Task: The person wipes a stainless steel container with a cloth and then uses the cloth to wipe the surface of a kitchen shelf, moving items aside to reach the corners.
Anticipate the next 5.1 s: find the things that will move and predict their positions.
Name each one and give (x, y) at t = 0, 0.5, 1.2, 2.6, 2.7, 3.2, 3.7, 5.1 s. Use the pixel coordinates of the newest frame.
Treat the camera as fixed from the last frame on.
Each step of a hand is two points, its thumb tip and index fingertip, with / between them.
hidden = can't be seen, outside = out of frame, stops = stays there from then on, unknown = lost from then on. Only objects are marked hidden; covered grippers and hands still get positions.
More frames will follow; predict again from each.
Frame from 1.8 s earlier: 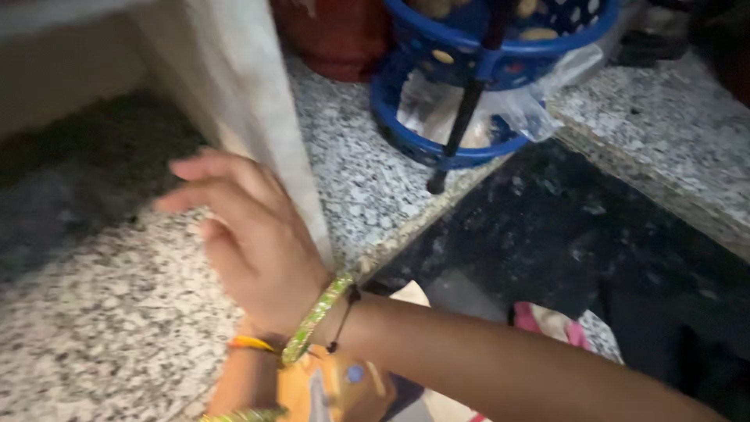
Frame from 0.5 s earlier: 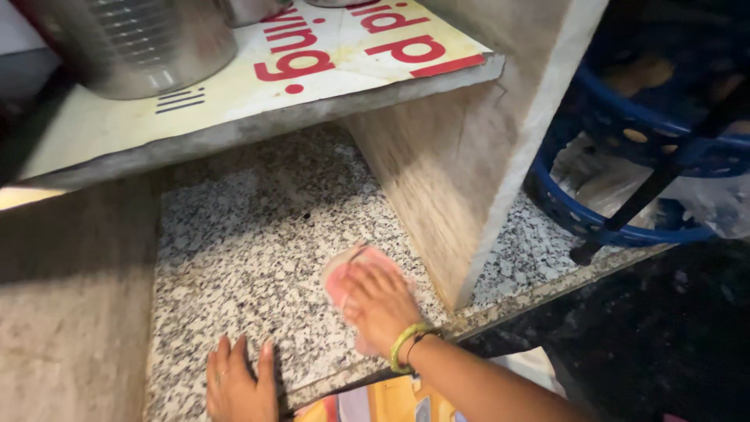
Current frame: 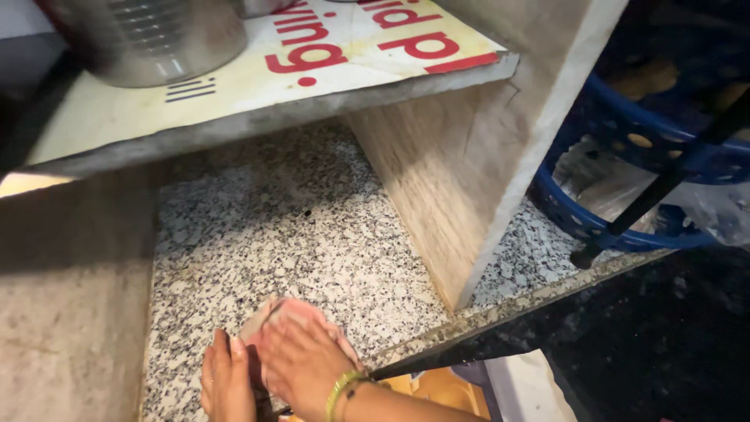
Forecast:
pink cleaning cloth: (291, 331) (385, 264) (345, 315) (358, 312) (378, 301) (313, 334) (384, 314) (186, 421)
left hand: (240, 345)/(220, 333) (278, 338)/(226, 333) (250, 342)/(236, 332) (289, 377)/(233, 326) (290, 381)/(233, 325) (290, 383)/(235, 325) (294, 379)/(239, 322) (183, 355)/(190, 349)
right hand: (278, 376)/(266, 336) (377, 303)/(366, 261) (341, 360)/(321, 314) (365, 346)/(340, 311) (384, 340)/(360, 299) (325, 369)/(302, 338) (385, 344)/(367, 316) outside

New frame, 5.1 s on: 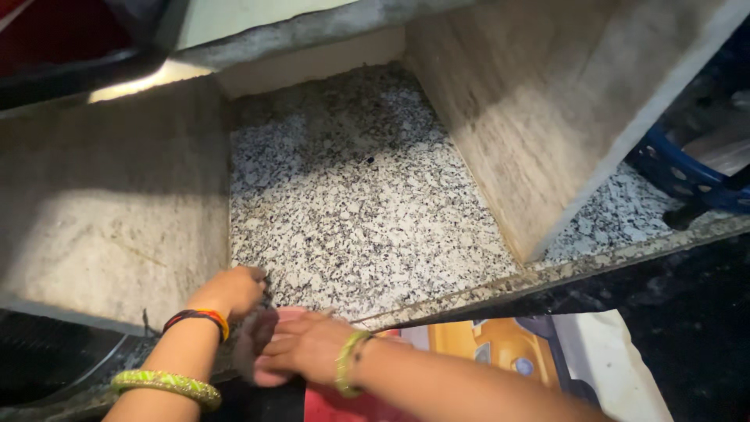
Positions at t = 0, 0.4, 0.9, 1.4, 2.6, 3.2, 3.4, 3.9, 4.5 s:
pink cleaning cloth: (267, 342) (312, 334) (221, 364) (218, 368) (346, 272) (356, 265) (379, 256) (392, 249) (459, 229)
left hand: (260, 286)/(264, 281) (261, 296)/(250, 296) (268, 296)/(255, 298) (272, 298)/(259, 311) (306, 293)/(293, 280) (351, 326)/(298, 274) (355, 329)/(298, 270) stops
right hand: (299, 369)/(281, 363) (330, 364)/(303, 357) (237, 389)/(221, 381) (240, 387)/(238, 380) (353, 298)/(334, 268) (363, 291)/(343, 259) (389, 282)/(363, 254) (391, 271)/(383, 241) (441, 252)/(441, 217)

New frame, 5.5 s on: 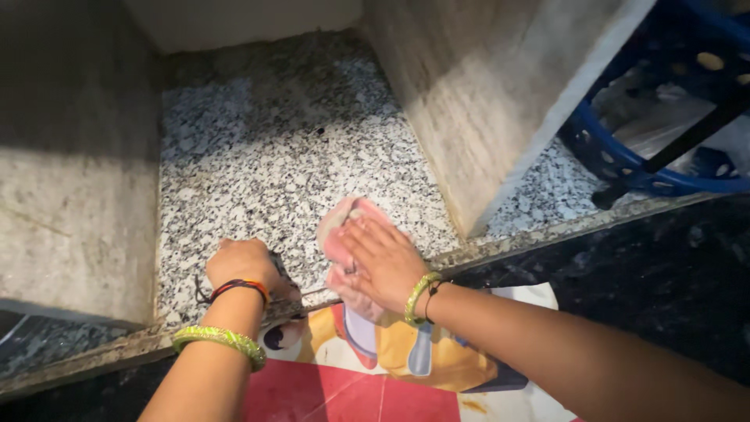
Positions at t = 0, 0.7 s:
pink cleaning cloth: (352, 240) (315, 258)
left hand: (296, 300)/(254, 267) (291, 296)/(244, 250)
right hand: (349, 272)/(350, 225) (322, 285)/(305, 246)

